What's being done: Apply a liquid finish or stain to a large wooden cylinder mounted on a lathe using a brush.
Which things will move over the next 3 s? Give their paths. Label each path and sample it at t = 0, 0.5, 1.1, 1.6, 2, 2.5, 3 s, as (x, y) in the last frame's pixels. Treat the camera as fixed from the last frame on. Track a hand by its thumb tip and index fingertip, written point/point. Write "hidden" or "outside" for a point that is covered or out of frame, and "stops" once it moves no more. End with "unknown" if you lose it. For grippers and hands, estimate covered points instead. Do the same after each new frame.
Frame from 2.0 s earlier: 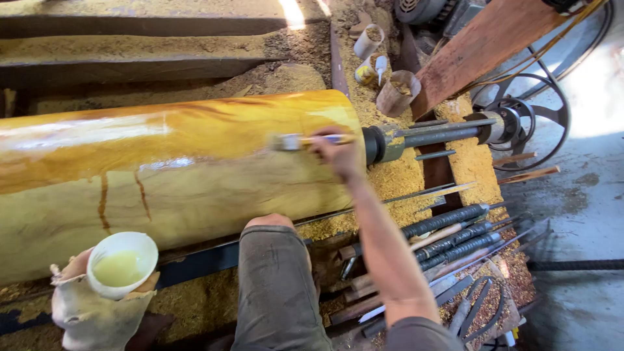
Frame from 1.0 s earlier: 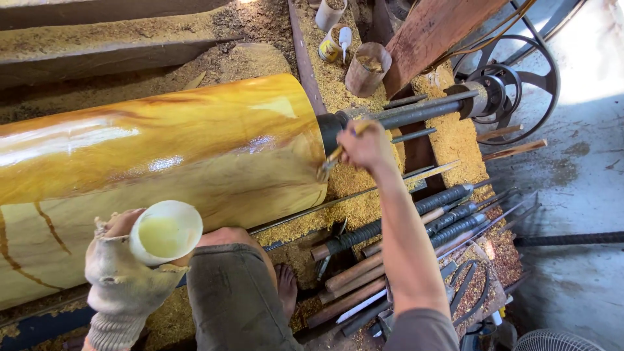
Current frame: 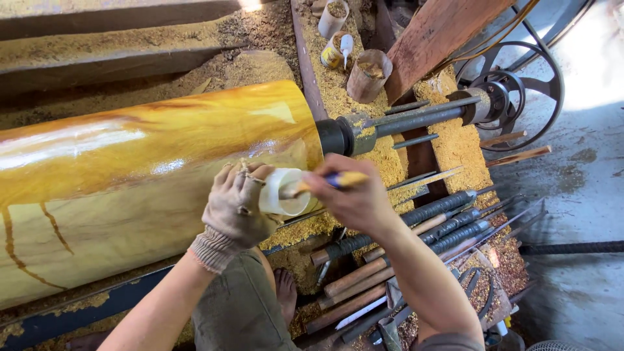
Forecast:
white plastic cup with yellow label: (285, 192) (225, 171) (176, 193) (154, 213) (145, 219) (145, 226) (133, 229)
paintbrush with yellow handle: (322, 183) (337, 138) (320, 155) (315, 112) (306, 98) (301, 113) (329, 71)
left hand: (278, 210)/(268, 165) (230, 188)/(197, 153) (197, 209)/(147, 174) (177, 222)/(129, 196) (165, 231)/(116, 202) (167, 236)/(117, 207) (163, 234)/(113, 210)
right hand: (309, 180)/(319, 189) (334, 119)/(338, 134) (320, 152)/(324, 158) (316, 93)/(321, 103) (306, 86)/(310, 99) (302, 103)/(302, 111) (330, 56)/(332, 67)

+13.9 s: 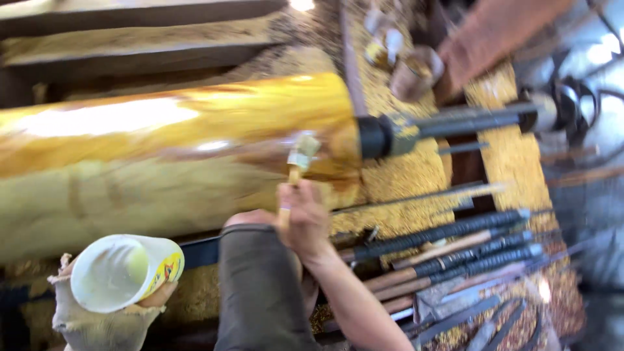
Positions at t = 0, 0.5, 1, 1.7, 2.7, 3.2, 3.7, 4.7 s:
white plastic cup with yellow label: (125, 272) (17, 305) (114, 260) outside outside outside outside outside
paintbrush with yellow handle: (294, 176) (299, 168) (151, 245) (3, 255) outside outside outside outside
left hand: (95, 324)/(46, 300) (54, 302)/outside (123, 268)/(80, 249) (2, 271)/outside outside outside outside outside
right hand: (274, 205)/(278, 191) (293, 171)/(294, 166) (148, 247)/(148, 239) outside outside (15, 322)/outside outside outside

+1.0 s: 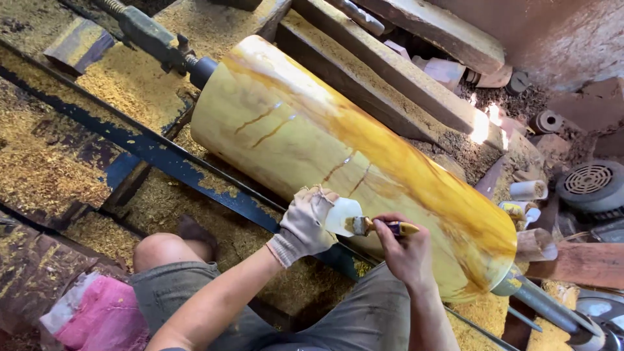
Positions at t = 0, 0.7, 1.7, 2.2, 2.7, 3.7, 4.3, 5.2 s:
white plastic cup with yellow label: (342, 216) (282, 165) (102, 126) (106, 125) (98, 125) (99, 126) (102, 129) (78, 123)
paintbrush with yellow handle: (380, 226) (304, 170) (224, 157) (208, 190) (249, 119) (201, 137) (182, 191) (199, 191)
left hand: (335, 224)/(335, 197) (280, 175)/(276, 139) (129, 145)/(65, 116) (133, 143)/(73, 118) (131, 143)/(65, 116) (131, 146)/(65, 118) (130, 146)/(67, 119) (105, 143)/(39, 126)
right hand: (380, 226)/(378, 221) (295, 169)/(299, 162) (240, 154)/(234, 151) (226, 204)/(208, 193) (267, 138)/(254, 134) (213, 135)/(204, 135) (197, 205)/(180, 193) (196, 193)/(195, 191)

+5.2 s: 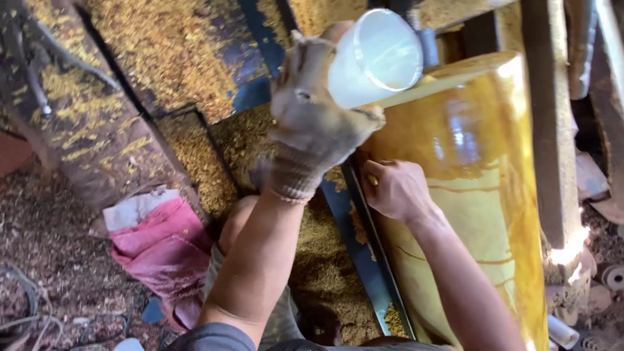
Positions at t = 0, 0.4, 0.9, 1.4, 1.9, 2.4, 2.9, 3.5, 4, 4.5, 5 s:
white plastic cup with yellow label: (375, 59) (378, 51) (360, 72) (420, 73) (464, 71) (496, 78) (508, 91) (525, 213) (547, 328) (575, 271) (509, 192)
paintbrush with yellow handle: (371, 178) (367, 193) (404, 195) (563, 207) outside (565, 188) (587, 244) (502, 277) outside outside outside
left hand: (372, 97)/(342, 33) (369, 85)/(335, 13) (364, 102)/(339, 41) (422, 110)/(415, 52) (469, 118)/(465, 43) (494, 126)/(496, 45) (500, 140)/(509, 55) (490, 237)/(544, 191) (521, 319)/(592, 321) (554, 285)/(582, 251) (490, 223)/(516, 182)
right hand: (367, 177)/(369, 175) (368, 187)/(364, 181) (404, 201)/(406, 193) (548, 234)/(549, 233) outside (570, 213)/(569, 194) (548, 268)/(564, 256) (479, 295)/(496, 284) outside outside outside

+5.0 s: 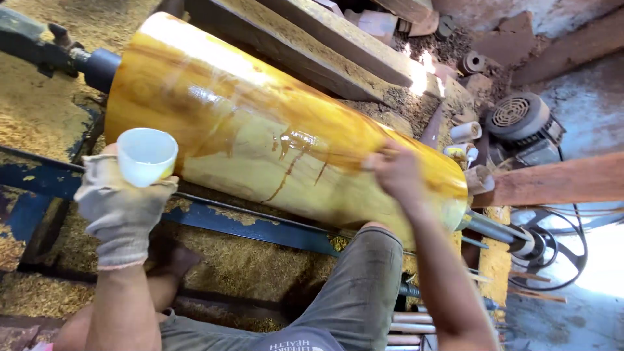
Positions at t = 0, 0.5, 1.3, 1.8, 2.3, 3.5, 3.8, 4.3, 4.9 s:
white plastic cup with yellow label: (147, 157) (89, 179) (108, 179) (110, 184) (108, 188) (101, 211) (96, 214) (99, 216) (93, 215)
paintbrush with yellow handle: (375, 162) (210, 132) (268, 204) (276, 232) (321, 181) (260, 181) (241, 217) (221, 219) (192, 213)
left hand: (177, 177)/(137, 151) (126, 190)/(73, 175) (151, 197)/(105, 171) (150, 201)/(100, 176) (143, 204)/(87, 180) (136, 227)/(59, 204) (135, 228)/(63, 204) (133, 236)/(59, 208) (131, 234)/(55, 209)
right hand: (371, 154)/(373, 152) (212, 150)/(210, 140) (282, 226)/(274, 220) (282, 264)/(274, 250) (320, 202)/(312, 198) (271, 210)/(261, 208) (255, 219)/(242, 219) (238, 222)/(226, 223) (203, 226)/(193, 223)

